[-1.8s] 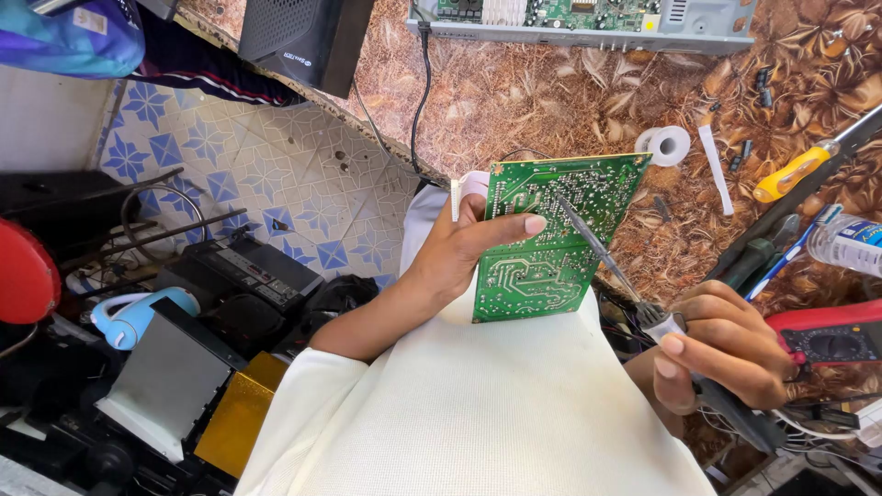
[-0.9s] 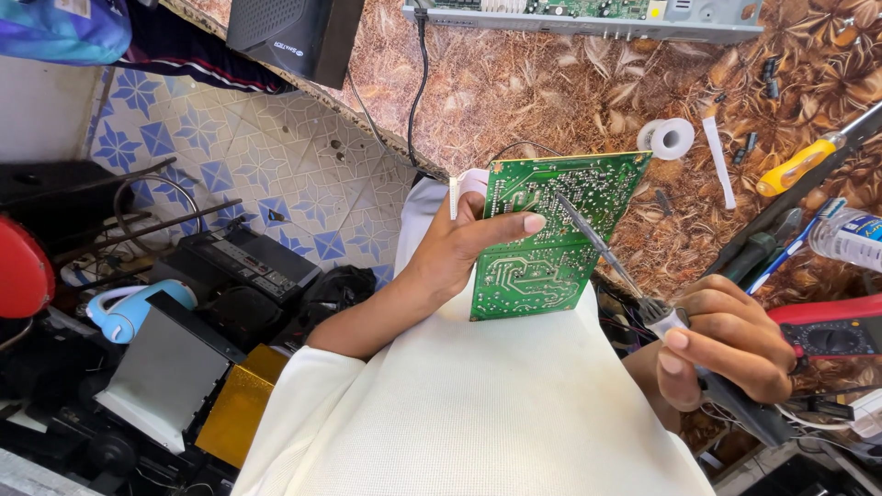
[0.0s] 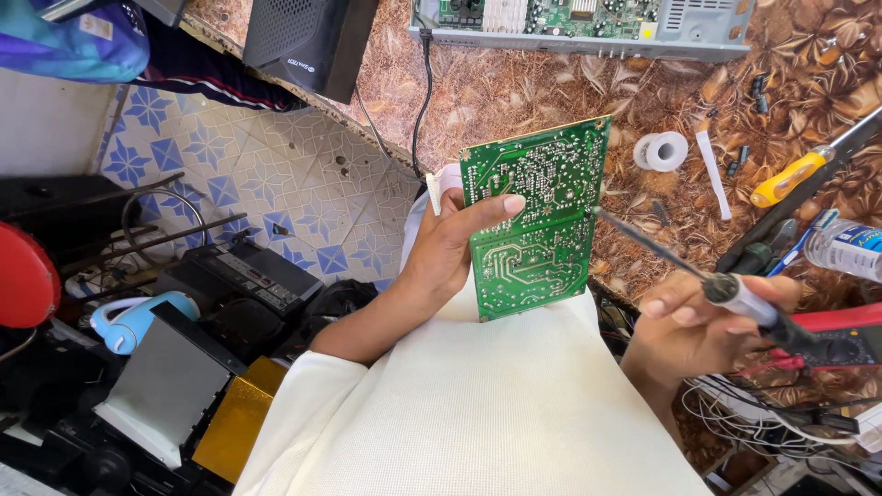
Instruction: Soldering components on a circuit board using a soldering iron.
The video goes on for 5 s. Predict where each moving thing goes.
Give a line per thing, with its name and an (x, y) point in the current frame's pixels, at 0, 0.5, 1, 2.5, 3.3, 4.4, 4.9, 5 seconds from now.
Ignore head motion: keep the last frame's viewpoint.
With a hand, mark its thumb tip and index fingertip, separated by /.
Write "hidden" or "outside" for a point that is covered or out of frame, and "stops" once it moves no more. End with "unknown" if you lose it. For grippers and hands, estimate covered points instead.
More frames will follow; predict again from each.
green circuit board: (535, 220) (540, 215) (547, 220) (551, 221) (552, 225) (561, 233) stops
soldering iron: (728, 292) (690, 254) (667, 262) (656, 278) (663, 286) (674, 325) (665, 321) (662, 319)
left hand: (517, 207)/(506, 189) (522, 207)/(494, 198) (528, 211)/(489, 205) (535, 216)/(480, 209) (535, 218)/(483, 215) (543, 233)/(542, 206) stops
right hand: (740, 322)/(751, 293) (721, 272)/(709, 255) (697, 280)/(689, 264) (681, 303)/(699, 297) (687, 311)/(708, 305) (698, 355)/(717, 339) (681, 353)/(700, 335) (680, 352)/(695, 334)

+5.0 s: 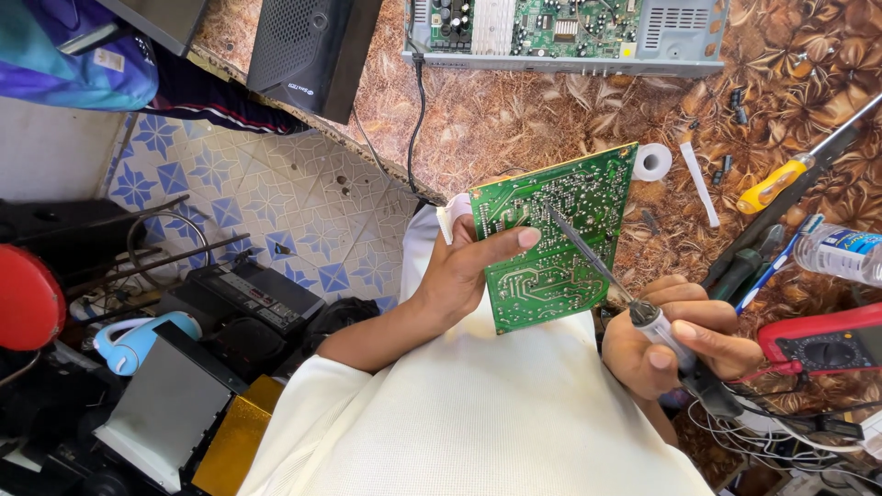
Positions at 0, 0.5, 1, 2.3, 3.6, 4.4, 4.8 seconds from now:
green circuit board: (551, 241) (551, 241) (551, 242) (554, 240) (543, 222) (544, 222) (552, 227)
soldering iron: (649, 320) (648, 318) (650, 321) (647, 321) (722, 244) (724, 242) (809, 293)
left hand: (533, 240)/(534, 215) (535, 241)/(539, 210) (534, 240)/(536, 213) (536, 242)/(544, 212) (524, 222)/(509, 177) (525, 221)/(512, 179) (536, 225)/(521, 203)
right hand: (667, 351)/(681, 334) (663, 349)/(692, 336) (668, 352)/(688, 335) (663, 350)/(690, 340) (734, 255)/(733, 256) (735, 252)/(734, 256) (833, 319)/(824, 306)

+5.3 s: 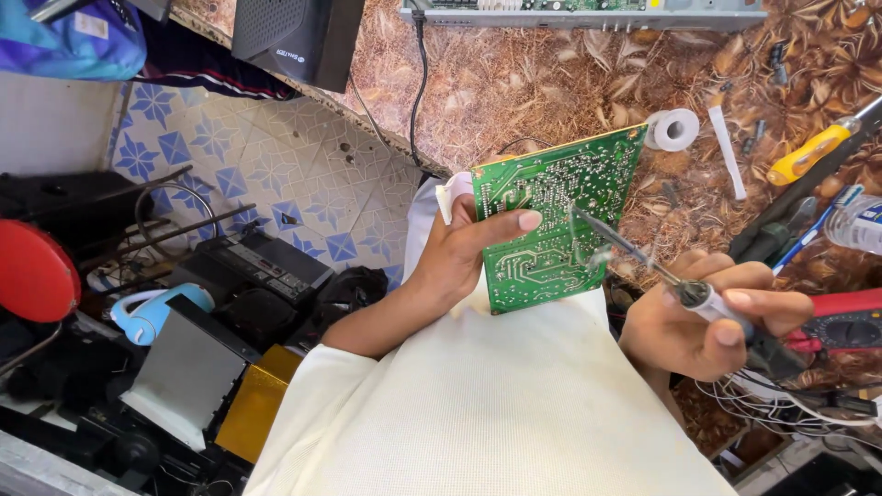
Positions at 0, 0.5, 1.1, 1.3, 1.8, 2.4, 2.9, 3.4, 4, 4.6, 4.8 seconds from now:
green circuit board: (551, 220) (552, 223) (550, 222) (547, 212) (551, 193) (558, 198) (553, 207) (560, 253) stops
soldering iron: (700, 298) (672, 293) (672, 298) (690, 283) (683, 241) (678, 241) (741, 301) (750, 356) (732, 344) (724, 338) (725, 338)
left hand: (534, 223)/(533, 197) (536, 222)/(545, 199) (532, 221)/(524, 199) (529, 213)/(520, 199) (527, 211)/(511, 155) (532, 216)/(518, 161) (524, 212)/(457, 206) (545, 249)/(537, 220) (551, 258)/(543, 220) (555, 256)/(541, 222) (554, 255)/(557, 202)
right hand: (731, 318)/(743, 305) (697, 320)/(717, 303) (697, 324)/(719, 306) (725, 300)/(722, 282) (722, 256)/(700, 237) (716, 259)/(699, 241) (777, 340)/(775, 302) (775, 406)/(755, 371) (738, 379)/(768, 367) stops

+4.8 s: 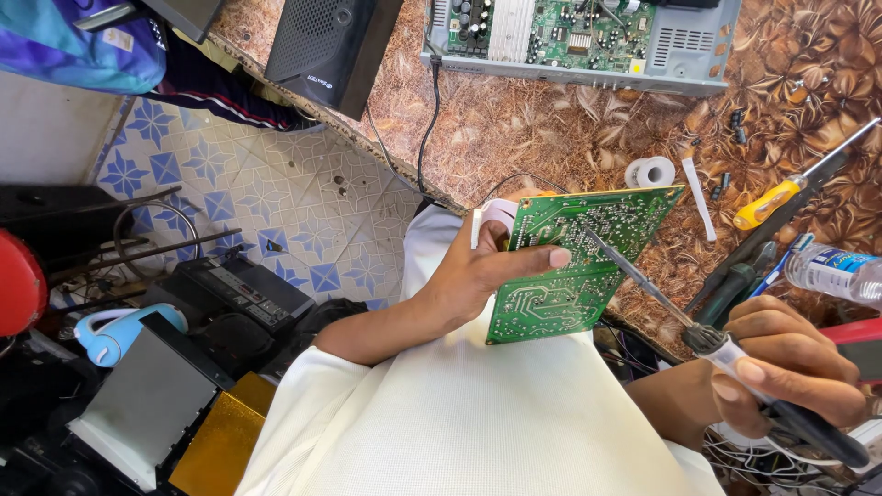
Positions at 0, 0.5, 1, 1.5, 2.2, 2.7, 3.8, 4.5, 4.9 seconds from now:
green circuit board: (568, 263) (579, 265) (580, 264) (579, 263) (578, 262) (576, 262) (604, 307) stops
soldering iron: (711, 344) (719, 366) (718, 373) (712, 365) (710, 368) (726, 381) (793, 416) (783, 401) (789, 400)
left hand: (567, 259)/(568, 215) (583, 260)/(580, 222) (582, 261)/(583, 222) (583, 261)/(581, 221) (581, 260)/(576, 222) (577, 260)/(571, 219) (580, 312)/(603, 269) (583, 318)/(609, 272) (582, 318)/(610, 268)
right hand: (721, 378)/(747, 366) (724, 412)/(730, 389) (725, 424)/(726, 399) (718, 411)/(728, 391) (714, 416)/(724, 395) (734, 426)/(743, 409) (862, 493)/(810, 426) (856, 468)/(811, 417) (860, 464)/(818, 417)

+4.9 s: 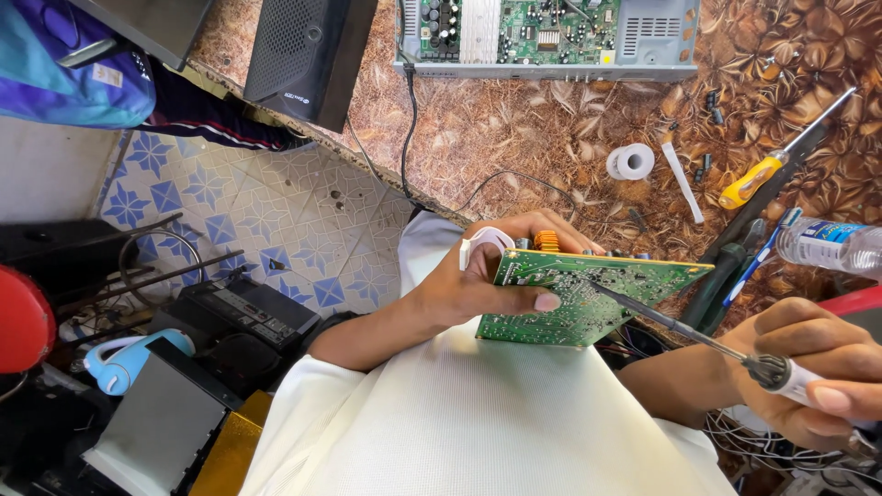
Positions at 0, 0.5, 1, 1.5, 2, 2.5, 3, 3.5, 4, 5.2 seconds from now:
right hand: (850, 433)/(808, 390) (843, 424)/(805, 386) (834, 417)/(800, 386) (834, 422)/(797, 388) (836, 428)/(804, 394) (830, 420)/(798, 391) (827, 425)/(787, 393) (825, 420)/(797, 396) (819, 413)/(792, 390) (831, 407)/(801, 382)

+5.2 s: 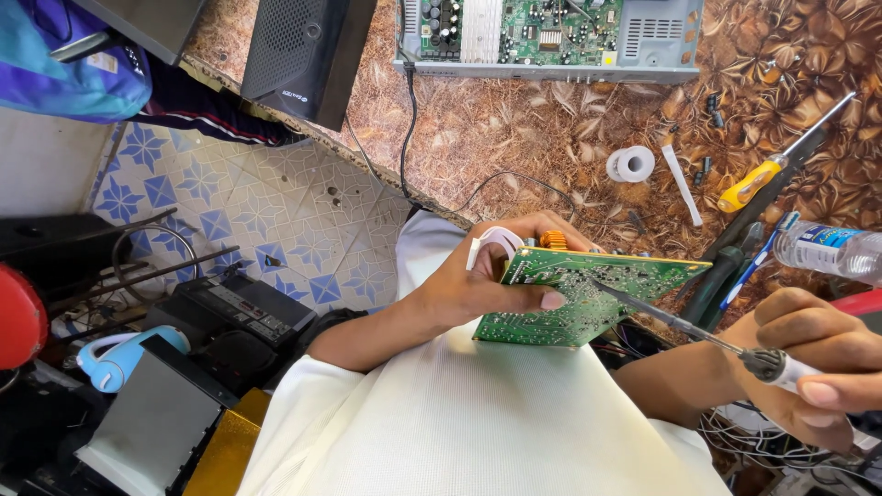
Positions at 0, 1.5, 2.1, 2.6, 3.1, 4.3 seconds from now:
green circuit board: (577, 295) (545, 240) (548, 240) (553, 241) (559, 249) (556, 242)
soldering iron: (773, 366) (721, 223) (722, 223) (752, 238) (758, 337) (669, 335)
left hand: (559, 306)/(584, 256) (528, 231)/(522, 189) (534, 232)/(524, 192) (537, 233)/(516, 214) (543, 246)/(549, 229) (554, 239)/(544, 210)
right hand: (831, 413)/(800, 388) (731, 231)/(731, 226) (737, 231)/(734, 226) (763, 253)/(765, 246) (813, 366)/(788, 349) (704, 378)/(705, 360)

